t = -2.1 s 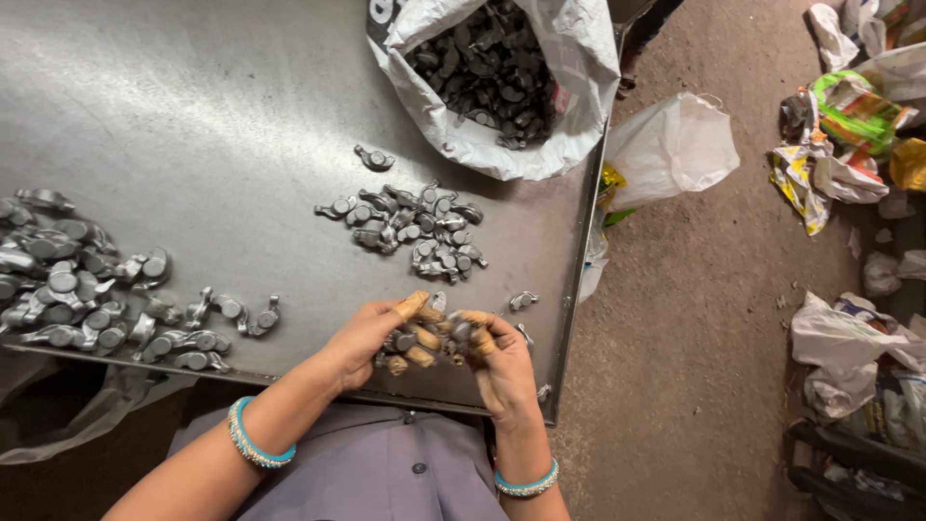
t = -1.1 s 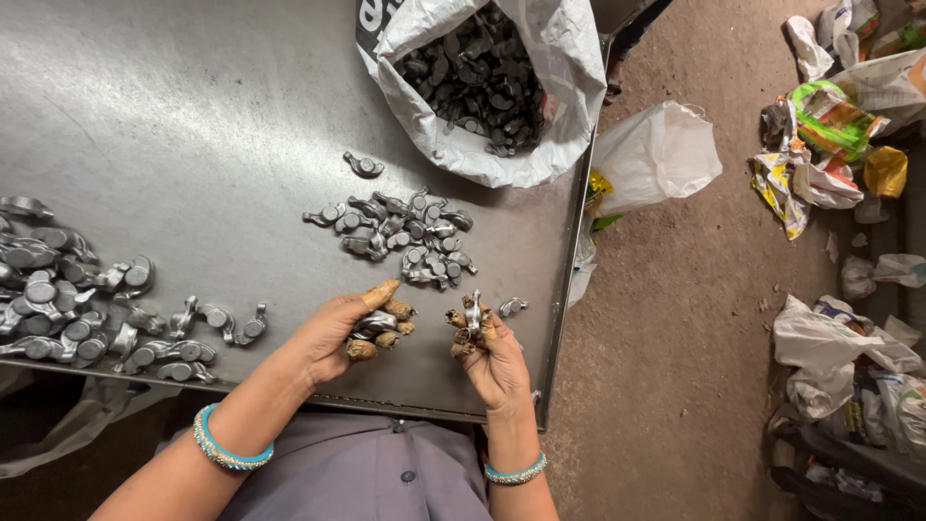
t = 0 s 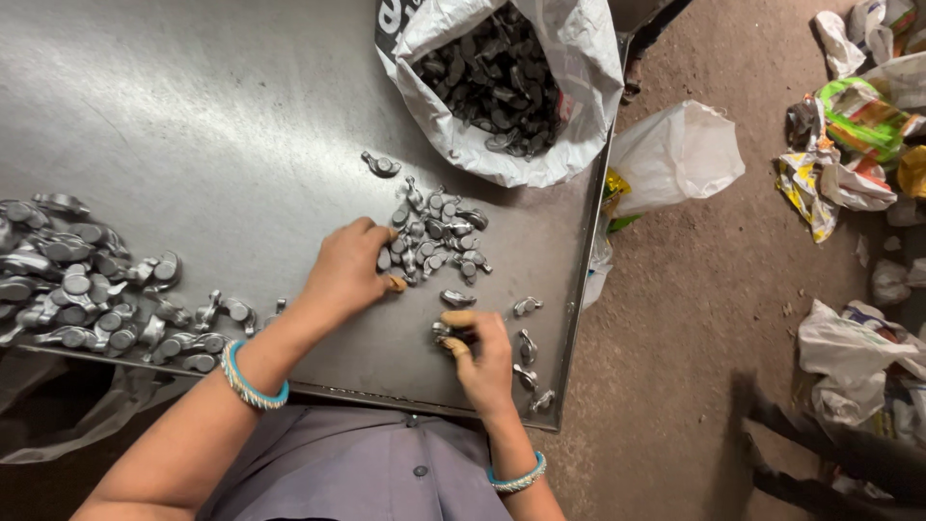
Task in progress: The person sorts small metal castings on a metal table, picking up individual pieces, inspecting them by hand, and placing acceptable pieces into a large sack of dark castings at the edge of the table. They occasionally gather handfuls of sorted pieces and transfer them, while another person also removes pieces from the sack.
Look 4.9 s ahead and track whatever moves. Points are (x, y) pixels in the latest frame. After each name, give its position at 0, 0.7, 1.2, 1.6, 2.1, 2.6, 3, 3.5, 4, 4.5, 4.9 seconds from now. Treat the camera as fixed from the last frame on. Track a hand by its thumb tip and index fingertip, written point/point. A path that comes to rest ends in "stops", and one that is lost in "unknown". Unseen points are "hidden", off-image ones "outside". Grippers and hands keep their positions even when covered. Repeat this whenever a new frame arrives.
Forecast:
small metal casting: (443, 333) (470, 337) hidden hidden hidden hidden hidden hidden hidden hidden hidden
handful of metal castings: (385, 258) (394, 326) (387, 331) (389, 336) (381, 338) (367, 301) (385, 315) (381, 333) hidden hidden hidden
small metal casting: (457, 298) (457, 298) (459, 301) (488, 318) hidden hidden hidden hidden hidden hidden hidden
small metal casting: hidden hidden (430, 311) (430, 311) (436, 309) (444, 320) (487, 332) hidden hidden hidden hidden
left hand: (396, 279)/(396, 235) (426, 327)/(433, 314) (397, 297)/(409, 315) (411, 303)/(420, 315) (400, 285)/(416, 309) (386, 297)/(394, 287) (408, 313)/(416, 309) (398, 290)/(413, 309) (225, 269)/(236, 246) (334, 277)/(335, 267) (335, 298)/(340, 283)
right hand: (450, 339)/(454, 317) (470, 344)/(477, 318) (460, 310)/(460, 287) (490, 331)/(499, 308) (444, 314)/(451, 299) (442, 328)/(461, 312) (495, 341)/(487, 317) (436, 295)/(443, 267) (429, 302)/(448, 287) (392, 322)/(405, 296) (400, 294)/(418, 276)

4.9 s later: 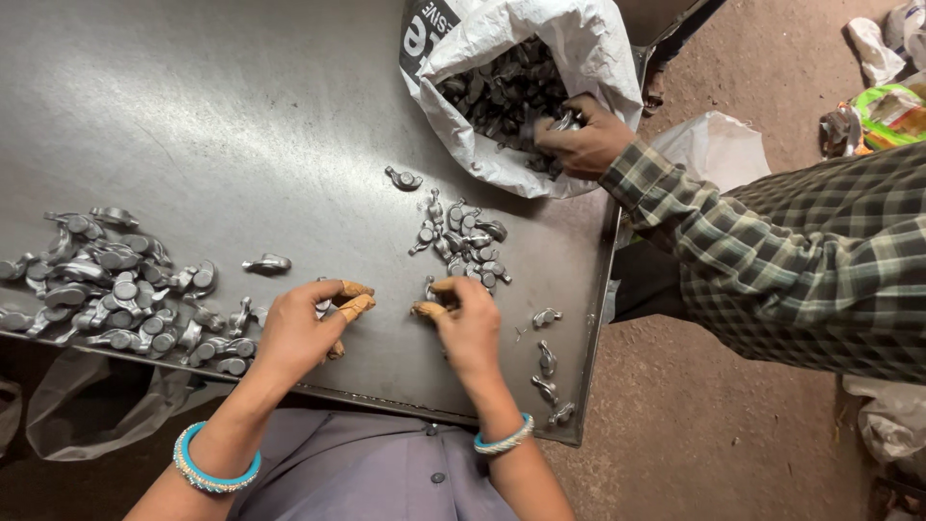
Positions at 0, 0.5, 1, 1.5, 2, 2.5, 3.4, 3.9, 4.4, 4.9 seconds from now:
small metal casting: (430, 291) (502, 326) hidden hidden hidden hidden hidden hidden hidden hidden
small metal casting: hidden (449, 363) (449, 363) (491, 349) (465, 353) hidden hidden hidden hidden hidden
handful of metal castings: (326, 305) (376, 315) (379, 332) (376, 333) (404, 355) (393, 318) (402, 277) (406, 348) (373, 318) (430, 349)
left hand: (359, 307)/(364, 293) (410, 309)/(421, 309) (399, 282)/(419, 304) (394, 287)/(411, 310) (423, 306)/(447, 329) (416, 291)/(418, 263) (415, 295)/(428, 257) (408, 292)/(445, 317) (371, 266)/(412, 286) (431, 291)/(472, 319)
right hand: (421, 305)/(439, 288) (512, 331)/(500, 310) (468, 373)/(453, 339) (498, 350)/(503, 332) (493, 342)/(479, 330) (479, 327)/(473, 304) (488, 345)/(499, 323) (462, 310)/(474, 293) (467, 313)/(479, 300) (508, 336)/(503, 318)

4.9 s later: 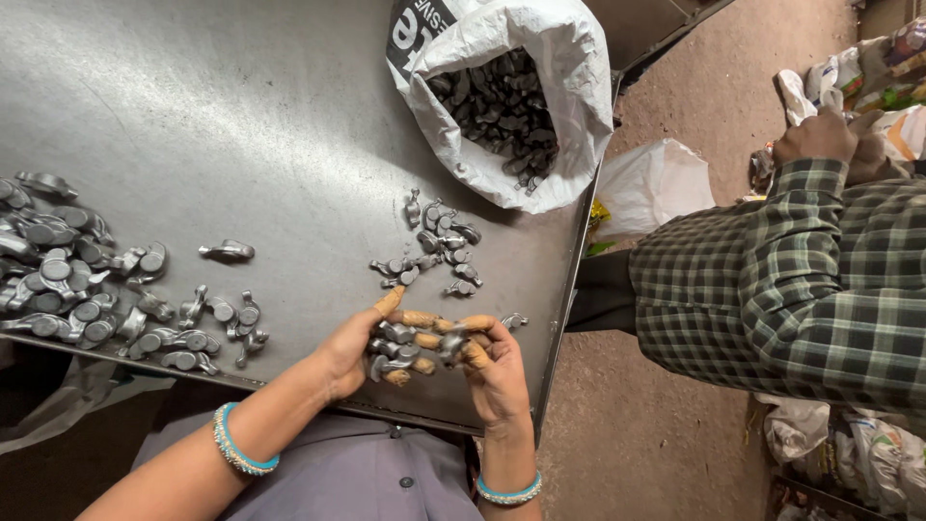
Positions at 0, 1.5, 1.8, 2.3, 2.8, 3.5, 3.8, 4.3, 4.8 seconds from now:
handful of metal castings: (391, 349) (392, 362) (423, 281) hidden hidden hidden hidden hidden hidden
small metal casting: hidden hidden hidden hidden hidden (446, 263) (454, 305) (442, 335) hidden
left hand: (395, 289)/(435, 320) (403, 310)/(433, 337) (428, 218)/(457, 246) (481, 247)/(481, 202) (435, 307)/(445, 299) (442, 237)/(432, 193) (430, 265)/(426, 243) (400, 308)/(413, 324) (372, 305)/(368, 285)
right hand: (470, 339)/(466, 320) (452, 298)/(472, 277) (437, 307)/(455, 286) (460, 329)/(465, 312) (463, 334)/(447, 329) (457, 274)/(456, 249) (453, 317)/(460, 297) (453, 347)/(441, 319) (426, 313)/(441, 288)

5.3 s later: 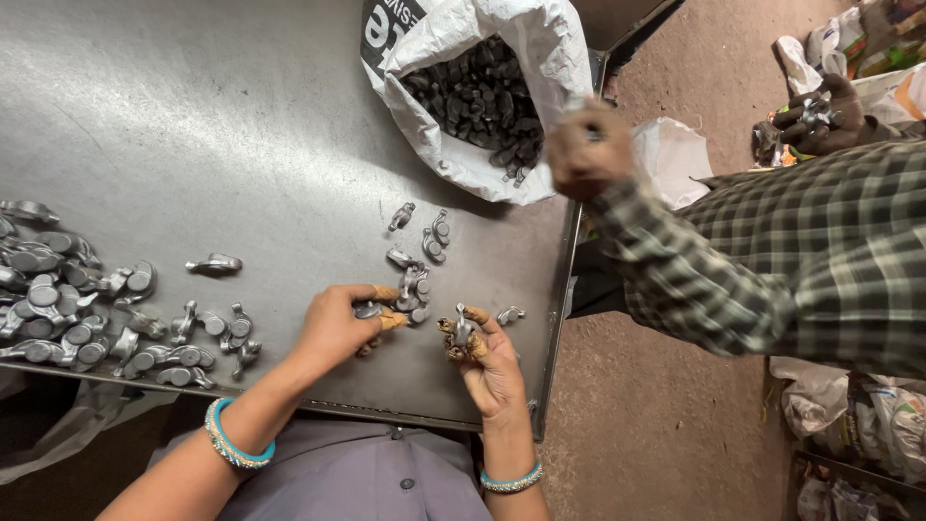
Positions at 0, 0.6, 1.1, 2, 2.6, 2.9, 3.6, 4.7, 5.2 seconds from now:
handful of metal castings: (368, 310) (361, 336) (357, 331) (371, 344) (357, 335) (370, 348) (321, 310) (375, 241) hidden
small metal casting: hidden hidden hidden hidden (462, 320) (414, 334) hidden hidden hidden
left hand: (396, 317)/(392, 297) (367, 280)/(395, 311) (372, 281)/(398, 302) (384, 289)/(415, 310) (364, 279)/(400, 300) (378, 292)/(412, 312) (329, 264)/(358, 266) (378, 191)/(402, 201) (503, 26)/(506, 48)
right hand: (472, 339)/(468, 311) (431, 305)/(427, 282) (451, 323)/(459, 308) (434, 337)/(448, 306) (473, 324)/(463, 307) (437, 319)/(436, 303) (381, 353)/(384, 329) (368, 349)/(362, 327) (423, 297)/(432, 270)

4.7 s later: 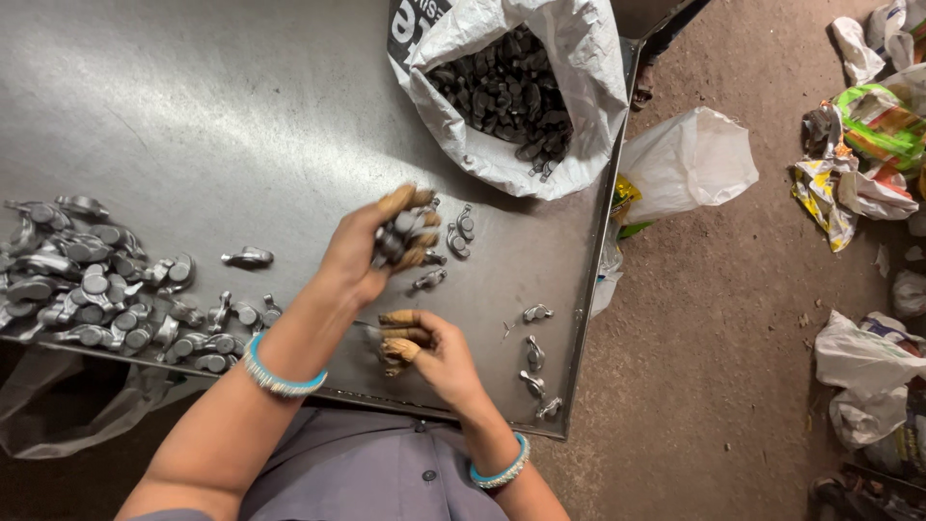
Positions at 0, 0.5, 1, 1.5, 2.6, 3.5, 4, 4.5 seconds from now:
small metal casting: hidden (453, 279) (454, 306) (441, 315) hidden hidden hidden hidden
handful of metal castings: hidden hidden hidden hidden (401, 339) (398, 341) (397, 312) (400, 317)
small metal casting: hidden hidden hidden hidden (464, 284) (489, 317) (449, 327) (445, 341)
left hand: (405, 186)/(428, 196) (531, 16)/(534, 39) (417, 254)/(472, 214) (424, 259)/(468, 219) (419, 289)/(434, 309) (424, 296)/(437, 310) (434, 311)/(442, 307) (434, 314)/(436, 321)
right hand: (394, 342)/(388, 320) (448, 292)/(458, 265) (449, 308)/(455, 288) (445, 328)/(457, 296) (472, 307)/(464, 269) (497, 321)/(481, 303) (465, 323)/(448, 297) (458, 337)/(441, 314)

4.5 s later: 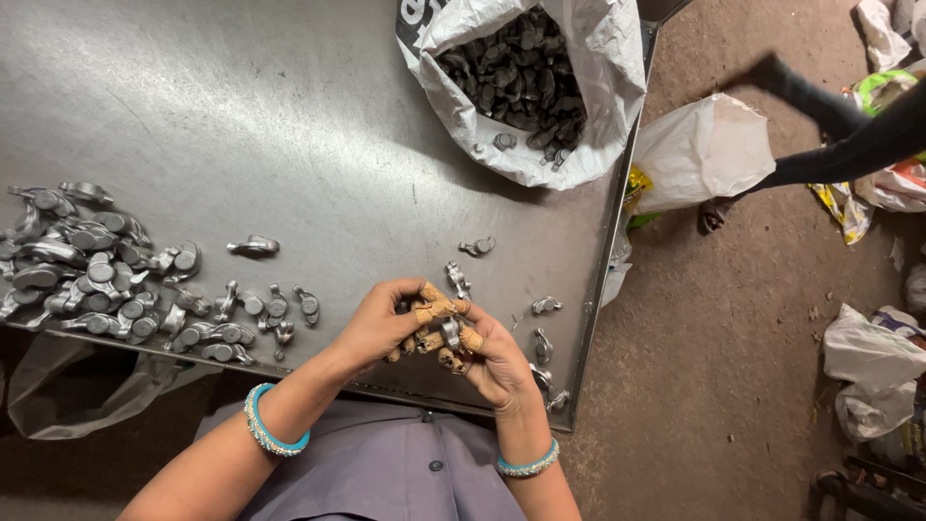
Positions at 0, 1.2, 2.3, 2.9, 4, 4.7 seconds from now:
handful of metal castings: (407, 307) (399, 317) (422, 310) (420, 333) hidden hidden
small metal casting: (477, 246) (491, 305) hidden hidden hidden hidden
small metal casting: (456, 276) (456, 276) (456, 276) (456, 276) (484, 304) hidden
left hand: (440, 304)/(443, 311) (418, 272)/(435, 294) (462, 318)/(450, 314) (449, 298)/(456, 314) (495, 274)/(491, 244) (447, 316)/(443, 308)
right hand: (465, 328)/(448, 305) (500, 307)/(483, 289) (493, 306)/(492, 289) (491, 315)/(492, 308) (482, 314)/(514, 290) (453, 338)/(458, 311)

